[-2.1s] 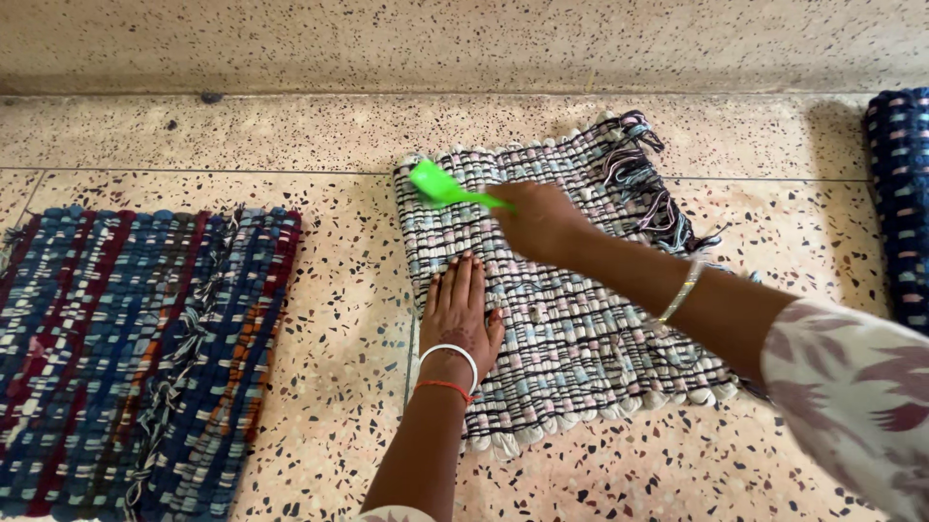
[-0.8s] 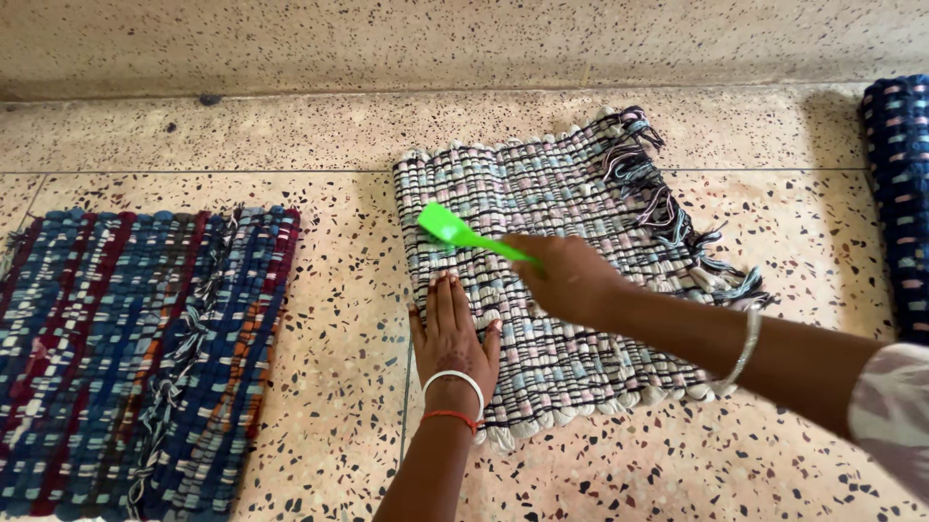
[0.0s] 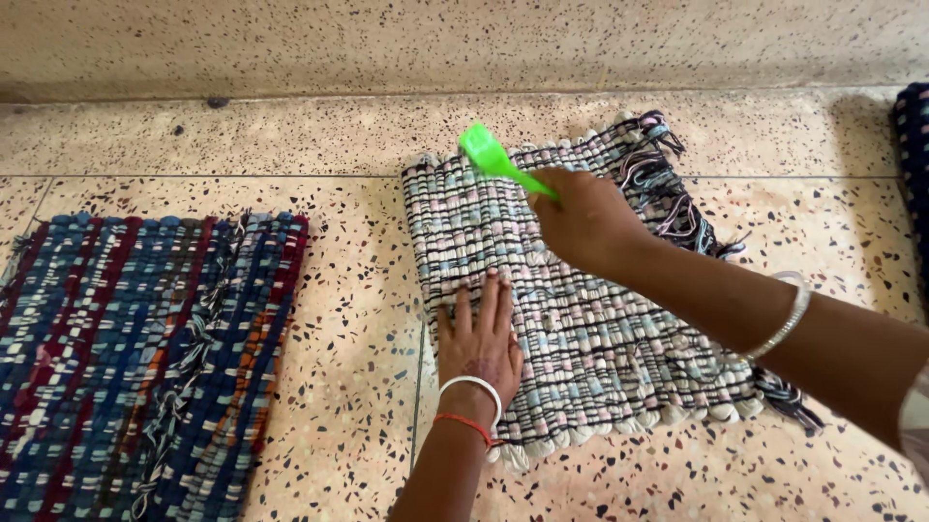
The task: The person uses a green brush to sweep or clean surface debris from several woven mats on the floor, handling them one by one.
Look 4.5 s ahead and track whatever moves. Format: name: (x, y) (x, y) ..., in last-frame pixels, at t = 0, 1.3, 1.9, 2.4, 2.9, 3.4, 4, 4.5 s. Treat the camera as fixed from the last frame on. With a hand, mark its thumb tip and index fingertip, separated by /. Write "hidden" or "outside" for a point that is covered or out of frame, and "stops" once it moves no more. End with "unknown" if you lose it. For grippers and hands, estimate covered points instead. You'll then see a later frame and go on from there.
green plastic brush: (515, 174) (564, 198) (550, 237) (539, 232) (460, 249) (465, 184) (501, 148) (543, 158)
right hand: (530, 199)/(524, 190) (601, 228)/(588, 209) (584, 269)/(570, 239) (575, 254)/(562, 237) (500, 277)/(489, 246) (493, 211)/(481, 200) (519, 164)/(515, 175) (569, 166)/(571, 169)

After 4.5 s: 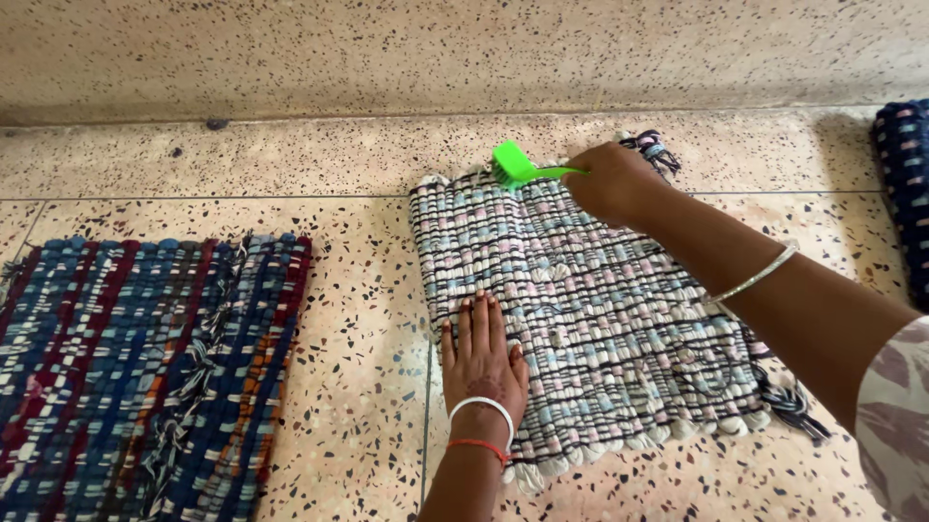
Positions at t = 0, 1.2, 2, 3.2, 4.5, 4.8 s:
green plastic brush: (543, 173) (584, 246) (554, 263) (548, 352) (573, 279) (545, 323)
white and black woven mat with fringe: (579, 306) (581, 301) (566, 285) (562, 280) stops
left hand: (515, 346)/(488, 298) (518, 345)/(457, 306) (532, 361)/(466, 308) (522, 381)/(424, 344) (518, 381)/(432, 342) (517, 382)/(438, 334)
right hand: (570, 180)/(571, 183) (611, 278)/(600, 257) (602, 298)/(609, 297) (601, 380)/(578, 348) (608, 306)/(595, 295) (589, 350)/(570, 324)

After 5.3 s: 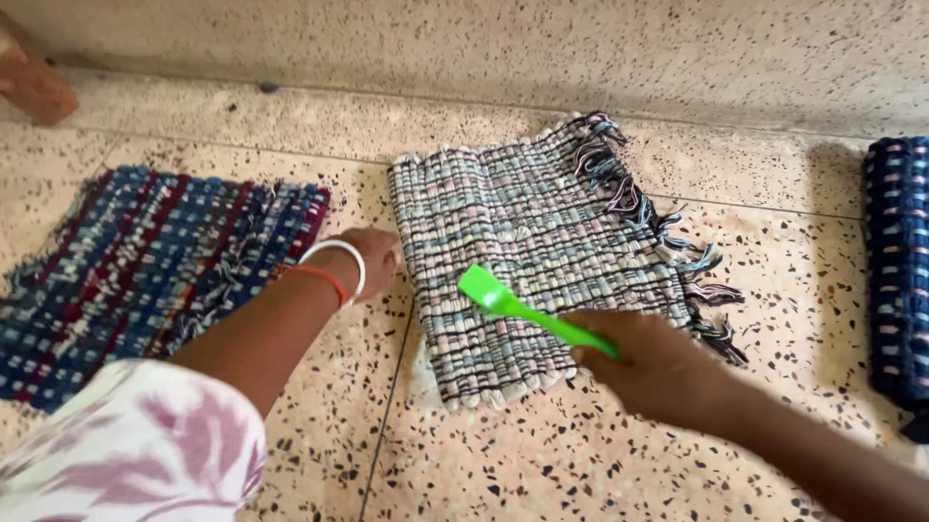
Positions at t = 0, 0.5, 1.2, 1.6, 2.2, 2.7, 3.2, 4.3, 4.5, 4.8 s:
green plastic brush: (539, 318) (554, 315) (548, 304) (525, 342) (525, 353) (500, 386) (520, 363) (559, 372) (525, 397) (601, 379)
white and black woven mat with fringe: (537, 257) (525, 249) (525, 249) (526, 253) (523, 249) (522, 251) (530, 237) (528, 225) stops
left hand: (387, 267)/(390, 260) (451, 244)/(430, 275) (449, 239)/(431, 253) (453, 246)/(432, 263) (450, 256)/(430, 263) (440, 288)/(428, 253) (444, 286)/(443, 240) (466, 299)/(452, 241) (464, 304)/(450, 245) (464, 307)/(453, 246)
right hand: (575, 358)/(561, 333) (588, 358)/(574, 317) (576, 341)/(570, 306) (560, 382)/(549, 345) (562, 390)/(544, 349) (540, 429)/(520, 396) (559, 400)/(541, 372) (600, 420)/(588, 388) (578, 446)/(561, 402) (651, 429)/(638, 388)

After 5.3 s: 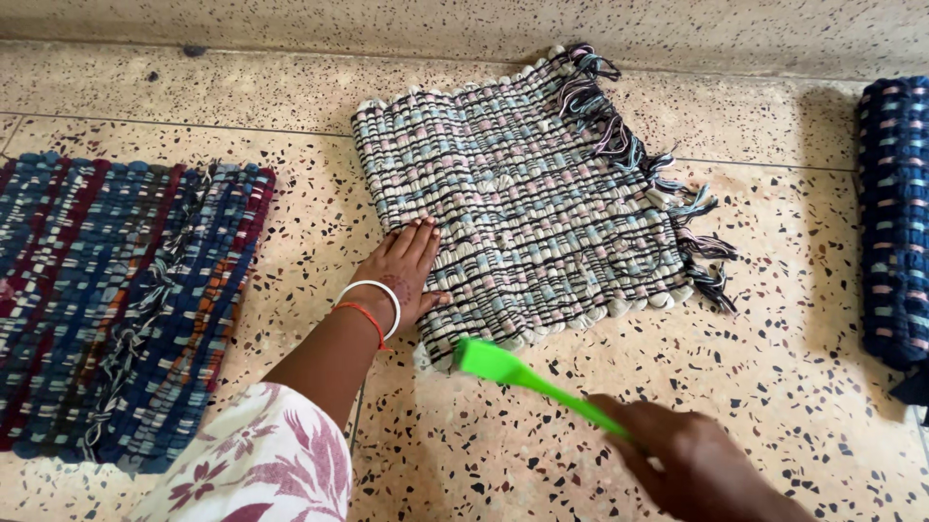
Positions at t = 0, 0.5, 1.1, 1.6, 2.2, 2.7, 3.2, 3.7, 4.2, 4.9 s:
green plastic brush: (547, 389) (534, 402) (521, 398) (602, 366) (615, 334) (619, 320) (553, 326) (507, 344) (542, 315) (518, 275)
left hand: (443, 295)/(432, 228) (443, 294)/(432, 228) (443, 293)/(431, 227) (442, 293)/(430, 227) (445, 287)/(429, 230) (463, 335)/(425, 246) (460, 347)/(415, 241) (459, 348)/(410, 241) stops
right hand: (617, 450)/(590, 397) (602, 461)/(582, 418) (588, 462)/(565, 408) (650, 420)/(646, 372) (652, 385)/(647, 347) (648, 360)/(645, 327) (591, 368)/(580, 331) (546, 388)/(533, 355) (578, 366)/(571, 322) (550, 307)/(543, 284)

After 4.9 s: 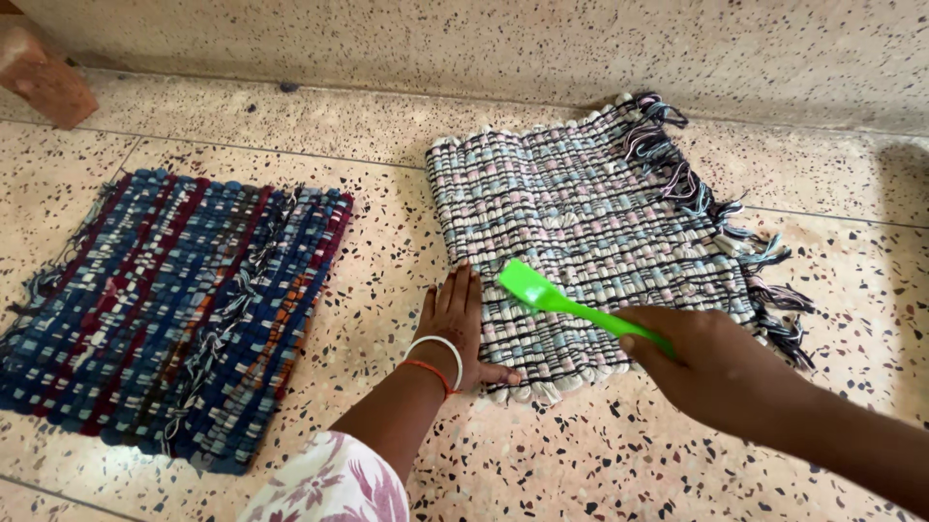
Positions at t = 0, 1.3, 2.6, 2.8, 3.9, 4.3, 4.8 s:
green plastic brush: (586, 312) (607, 251) (600, 240) (536, 238) (591, 237) (595, 272) (558, 296)
left hand: (516, 382)/(468, 271) (516, 382)/(459, 268) (515, 382)/(469, 266) (514, 384)/(468, 267) (514, 387)/(463, 273) (515, 382)/(459, 276) (519, 374)/(450, 285)
right hand: (620, 346)/(611, 322) (631, 283)/(625, 266) (616, 259)/(616, 260) (564, 266)/(565, 268) (612, 263)/(610, 257) (631, 294)/(624, 284) (593, 317)/(583, 305)

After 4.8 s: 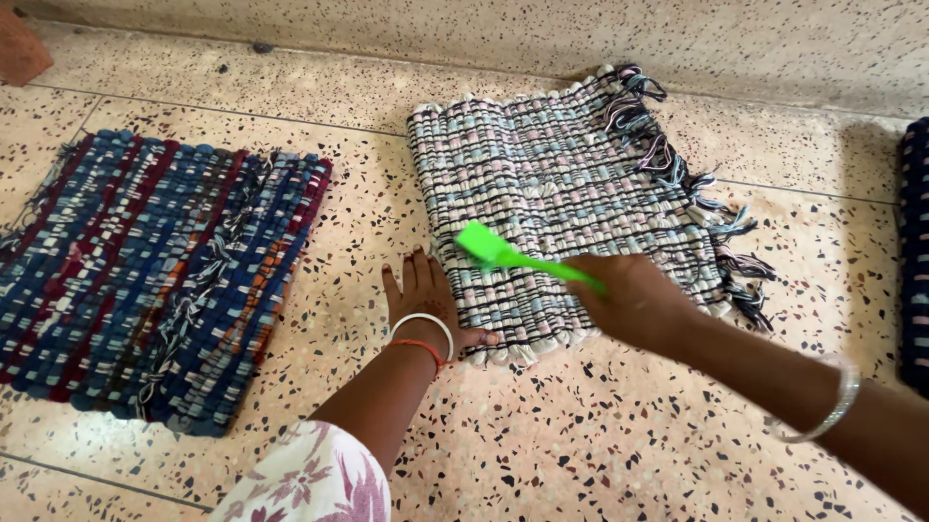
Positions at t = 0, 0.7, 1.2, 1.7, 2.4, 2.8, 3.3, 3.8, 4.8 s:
green plastic brush: (534, 264) (572, 275) (535, 300) (556, 267) (542, 310) (607, 296) (568, 312) (539, 334) (627, 311)
left hand: (494, 341)/(428, 255) (497, 338)/(415, 251) (498, 337)/(421, 237) (494, 343)/(429, 241) (482, 348)/(437, 233) (475, 351)/(432, 233) (476, 353)/(432, 232) (469, 353)/(438, 235) (472, 357)/(444, 241)
right hand: (567, 285)/(558, 274) (607, 298)/(596, 280) (572, 323)/(561, 301) (592, 297)/(588, 288) (583, 340)/(563, 320) (645, 326)/(632, 303) (607, 336)/(588, 317) (587, 361)/(567, 331) (669, 345)/(656, 316)

